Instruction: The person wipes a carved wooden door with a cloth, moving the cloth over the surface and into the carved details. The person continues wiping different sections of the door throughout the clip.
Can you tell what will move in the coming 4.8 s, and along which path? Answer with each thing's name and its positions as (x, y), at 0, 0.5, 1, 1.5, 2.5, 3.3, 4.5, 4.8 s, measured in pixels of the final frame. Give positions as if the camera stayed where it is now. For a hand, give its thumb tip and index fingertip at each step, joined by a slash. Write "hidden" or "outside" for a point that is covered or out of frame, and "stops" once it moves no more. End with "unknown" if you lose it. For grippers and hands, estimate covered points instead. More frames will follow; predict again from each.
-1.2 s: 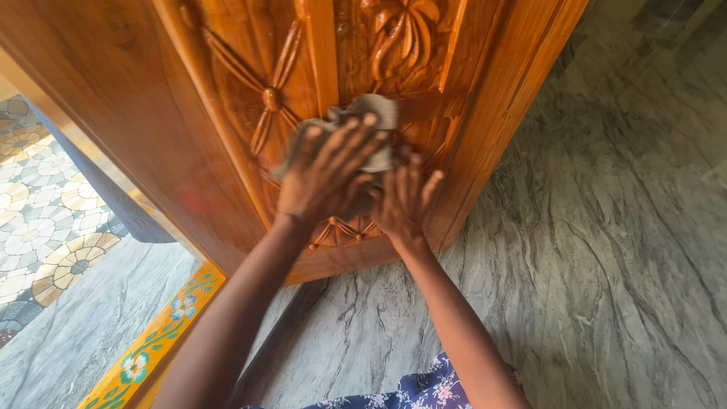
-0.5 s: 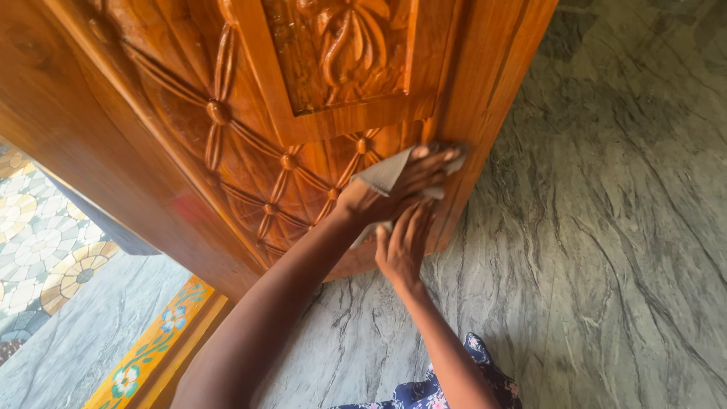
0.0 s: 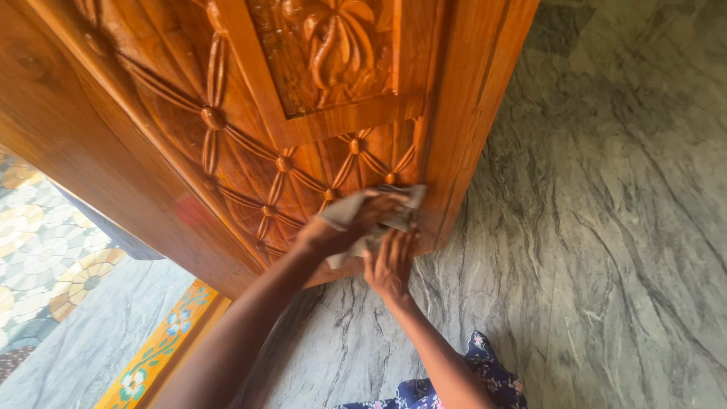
grey cloth: (373, 216) (359, 228) (408, 222) (357, 227) (239, 241) (240, 253) (229, 256) (240, 273)
left hand: (352, 245)/(396, 220) (356, 244)/(389, 217) (385, 237)/(443, 224) (360, 240)/(382, 213) (267, 269)/(226, 240) (284, 273)/(241, 246) (278, 281)/(238, 257) (295, 287)/(249, 272)
right hand: (366, 253)/(393, 229) (355, 249)/(385, 223) (382, 245)/(415, 227) (360, 253)/(381, 226) (262, 266)/(248, 234) (252, 258)/(214, 251) (240, 274)/(203, 261) (252, 271)/(214, 270)

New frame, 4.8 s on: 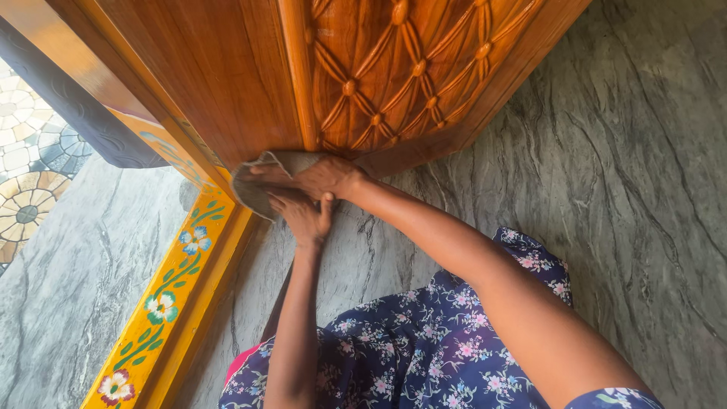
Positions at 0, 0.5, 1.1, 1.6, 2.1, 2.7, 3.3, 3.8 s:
grey cloth: (273, 182) (296, 162) (328, 165) (322, 180) (332, 165) (352, 150) (412, 139) (449, 130)
left hand: (334, 193)/(275, 182) (352, 187)/(299, 167) (377, 188)/(330, 167) (367, 213)/(329, 166) (375, 200)/(335, 150) (395, 186)/(355, 137) (446, 176)/(422, 134) (467, 168)/(457, 124)
right hand: (285, 179)/(250, 178) (301, 185)/(274, 162) (327, 177)/(310, 160) (328, 192)/(330, 169) (329, 179)/(326, 151) (353, 166)/(352, 141) (399, 151)/(406, 124) (412, 145)/(427, 121)

